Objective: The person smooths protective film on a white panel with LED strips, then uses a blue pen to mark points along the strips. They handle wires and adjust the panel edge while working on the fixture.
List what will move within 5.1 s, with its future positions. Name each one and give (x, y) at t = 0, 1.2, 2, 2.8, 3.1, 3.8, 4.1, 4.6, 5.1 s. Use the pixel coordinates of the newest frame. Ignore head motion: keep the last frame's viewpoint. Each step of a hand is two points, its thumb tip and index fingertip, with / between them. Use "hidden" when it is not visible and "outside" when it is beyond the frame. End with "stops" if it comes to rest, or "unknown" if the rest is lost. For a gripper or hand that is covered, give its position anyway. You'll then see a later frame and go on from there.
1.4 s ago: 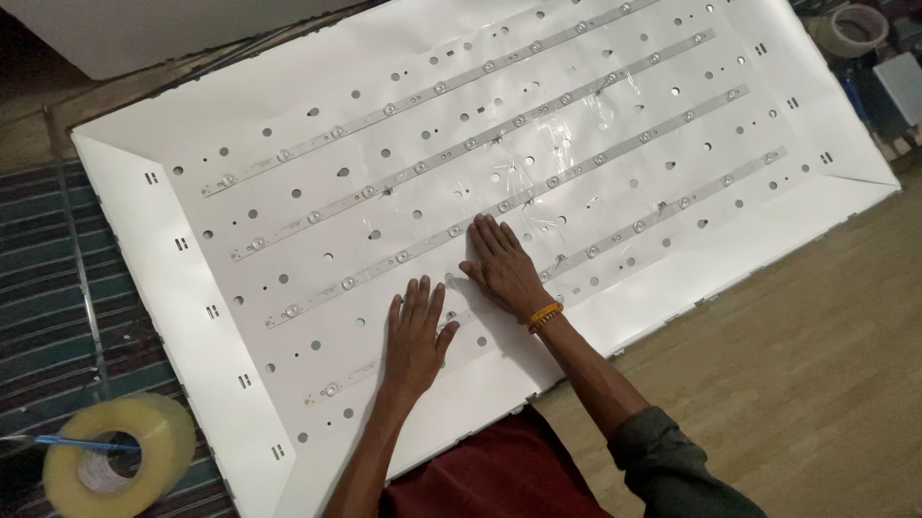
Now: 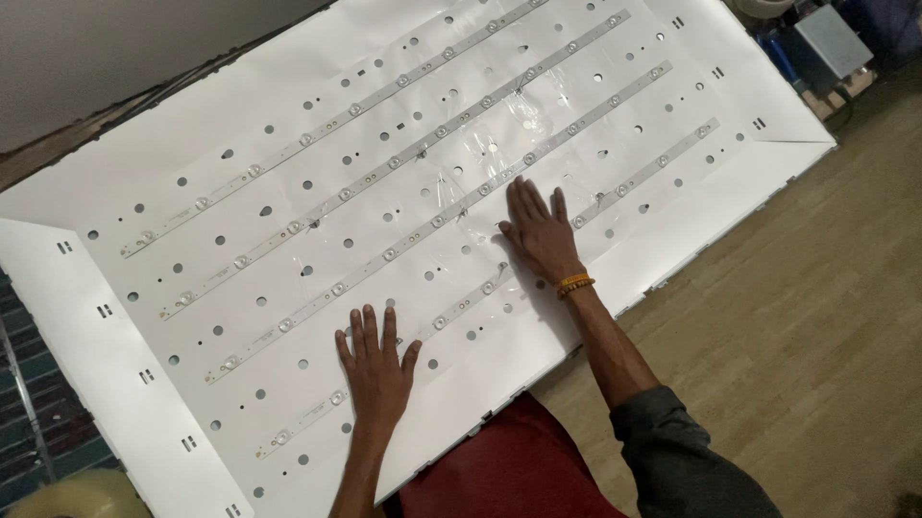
left hand: (417, 341)/(387, 307) (420, 341)/(386, 306) (424, 344)/(389, 308) (424, 344)/(391, 309) (426, 345)/(392, 312) (430, 354)/(389, 319) (434, 355)/(395, 318) (435, 352)/(396, 320) (435, 362)/(398, 325)
right hand: (504, 221)/(516, 182) (524, 172)/(547, 153) (521, 135)/(546, 135) (557, 150)/(586, 141) (551, 139)/(593, 128) (505, 310)/(531, 264) (515, 296)/(532, 259) (496, 298)/(515, 257) (482, 316)/(475, 293)

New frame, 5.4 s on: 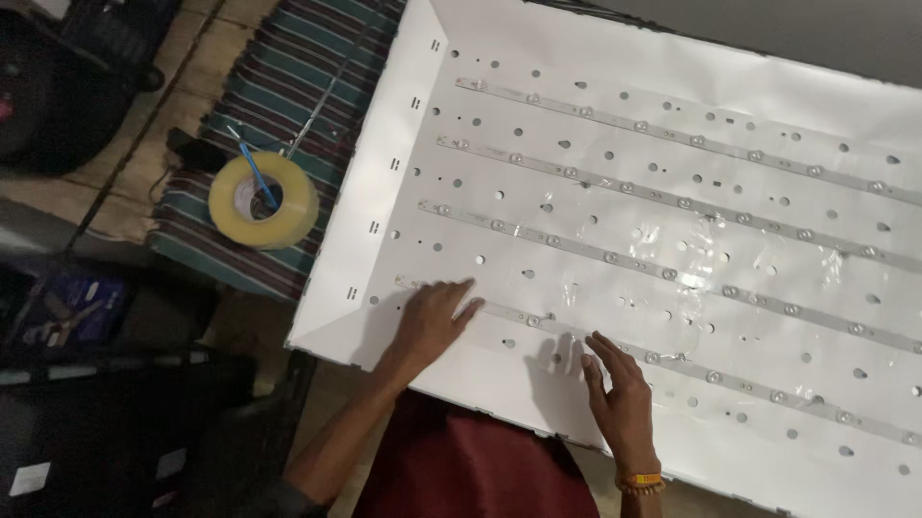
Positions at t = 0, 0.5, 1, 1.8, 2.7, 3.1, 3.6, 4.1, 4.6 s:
thin red and black wire: hidden hidden (287, 188) (287, 188) (305, 181) (347, 145) (331, 125) (323, 141) (321, 99)
white reflector sheet flap: (380, 167) (380, 167) (380, 167) (389, 217) (441, 210) (437, 199) (424, 183) (411, 189) (428, 197)
left hand: (477, 304)/(467, 284) (369, 223)/(345, 202) (389, 235)/(363, 216) (398, 263)/(356, 226) (345, 172)/(336, 164) (384, 144)/(373, 145) (368, 105)/(360, 120) (354, 116)/(359, 123) (321, 43)/(313, 25)
right hand: (584, 360)/(589, 339) (480, 341)/(481, 317) (411, 335)/(412, 311) (418, 265)/(428, 244) (442, 183)/(451, 187) (432, 180)/(441, 180) (423, 179)/(441, 119) (396, 152)/(391, 134) (441, 167)/(410, 127)

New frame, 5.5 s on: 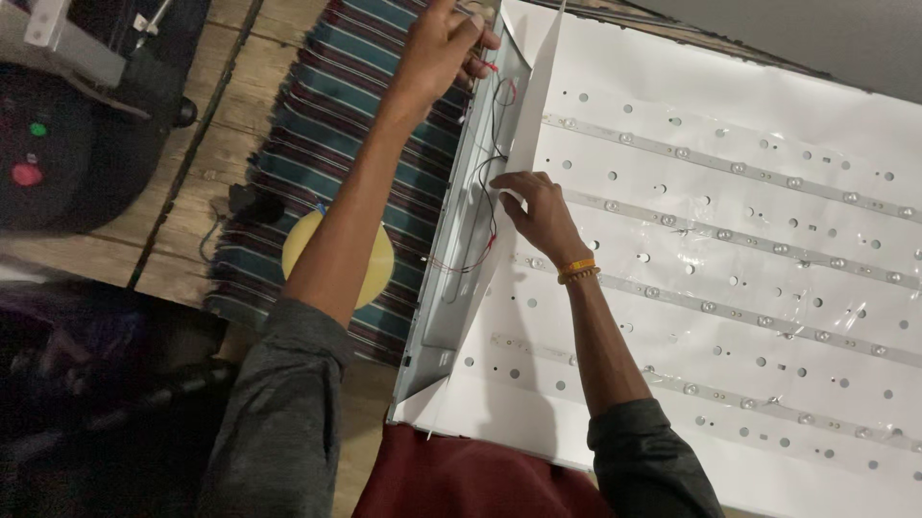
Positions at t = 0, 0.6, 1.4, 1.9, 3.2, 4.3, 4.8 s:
thin red and black wire: (501, 89) (494, 113) (502, 127) (468, 112) (479, 151) (414, 196) (414, 196)
white reflector sheet flap: (513, 216) (499, 228) (480, 222) (476, 223) (467, 238) stops
left hand: (476, 21)/(485, 5) (473, 40)/(490, 41) (493, 57)/(511, 67) (448, 89)/(452, 80) (465, 152)/(469, 144) unknown
right hand: (506, 197)/(494, 186) (489, 198)/(485, 187) (471, 164)/(512, 132) (473, 189)/(477, 179) (506, 219)/(505, 211) (388, 286)/(381, 272) (332, 268)/(324, 235)

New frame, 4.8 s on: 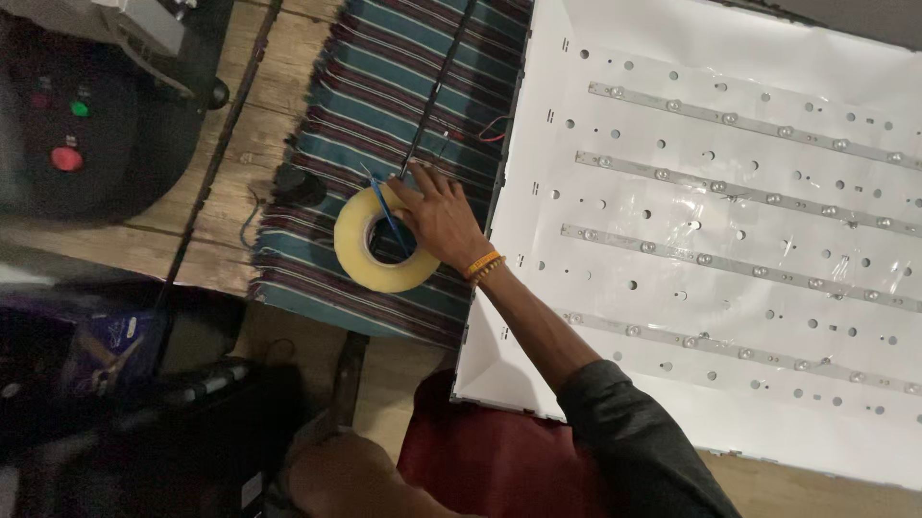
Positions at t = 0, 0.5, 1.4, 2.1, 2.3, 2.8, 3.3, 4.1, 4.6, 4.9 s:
blue-handled craft knife: (386, 209) (391, 196) (648, 201) (644, 130) (641, 132) (636, 130) (629, 132) (677, 111) stops
right hand: (398, 216)/(390, 181) (398, 217)/(395, 186) (644, 193)/(646, 165) (629, 110)/(640, 101) (624, 113)/(635, 102) (620, 115)/(630, 99) (614, 119)/(624, 104) (648, 106)/(649, 95) (647, 114)/(646, 98) (644, 114)/(644, 97)

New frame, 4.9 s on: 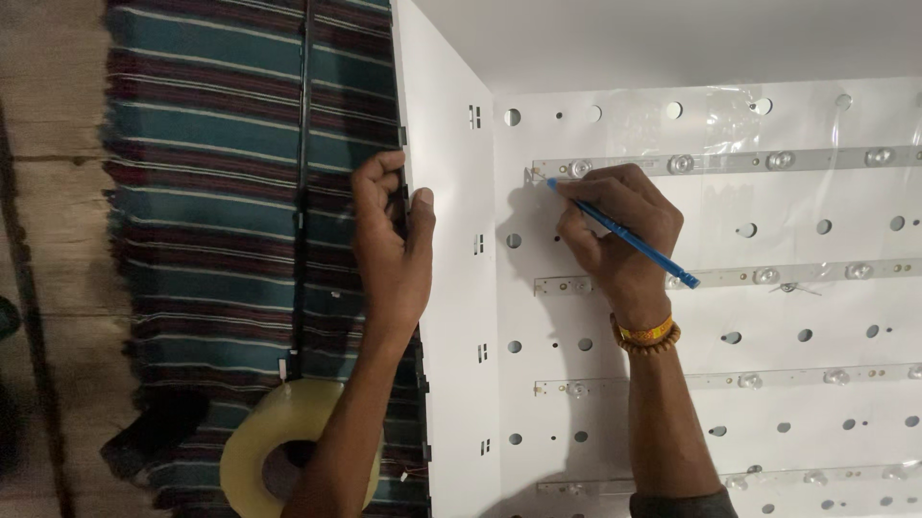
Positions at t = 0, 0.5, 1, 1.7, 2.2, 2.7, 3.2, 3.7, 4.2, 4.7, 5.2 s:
blue-handled craft knife: (617, 229) (602, 231) (602, 241) (578, 250) (556, 258) (589, 262) (623, 233) (623, 228) (621, 226) (627, 225) (607, 243)
right hand: (572, 203)/(563, 184) (559, 197)/(557, 189) (561, 202)/(559, 190) (554, 207)/(558, 196) (538, 210)/(542, 201) (559, 215)/(562, 206) (570, 190)/(572, 182) (571, 189)/(570, 179) (568, 187)/(568, 179) (569, 190)/(571, 181) (554, 204)/(563, 191)

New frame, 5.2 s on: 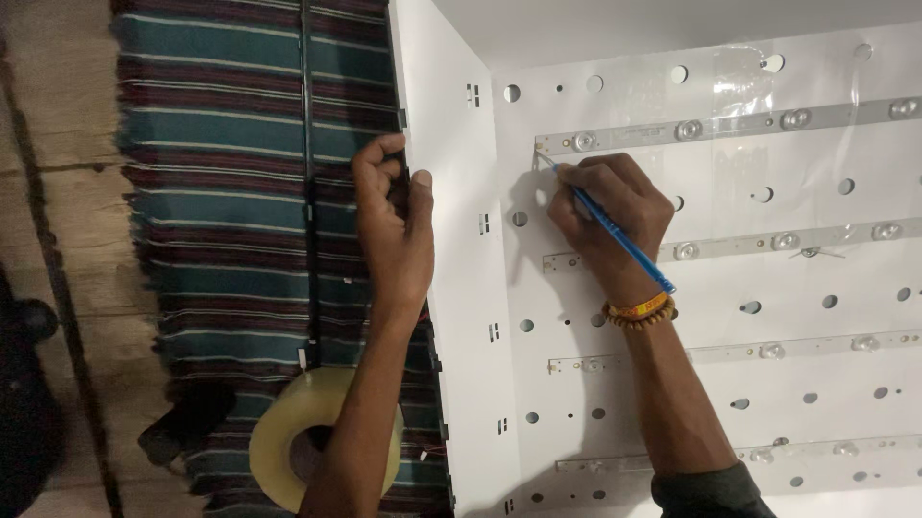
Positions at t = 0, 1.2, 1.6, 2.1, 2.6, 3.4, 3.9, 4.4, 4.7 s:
blue-handled craft knife: (611, 224) (669, 86) (708, 170) (669, 174) (604, 209) (595, 211) (635, 104) (708, 187) (712, 214)
left hand: (426, 175)/(401, 138) (534, 117)/(539, 117) (512, 112)/(518, 121) (527, 93)/(534, 94) (534, 90)/(540, 85) (535, 95)/(541, 91) (543, 100)/(540, 100) (535, 104)/(529, 119) (537, 113)/(532, 126)
right hand: (556, 188)/(564, 174) (595, 104)/(598, 94) (640, 147)/(642, 138) (607, 151)/(613, 135) (570, 168)/(578, 152) (567, 170)/(574, 154) (577, 111)/(586, 97) (647, 150)/(658, 143) (655, 174)/(665, 164)

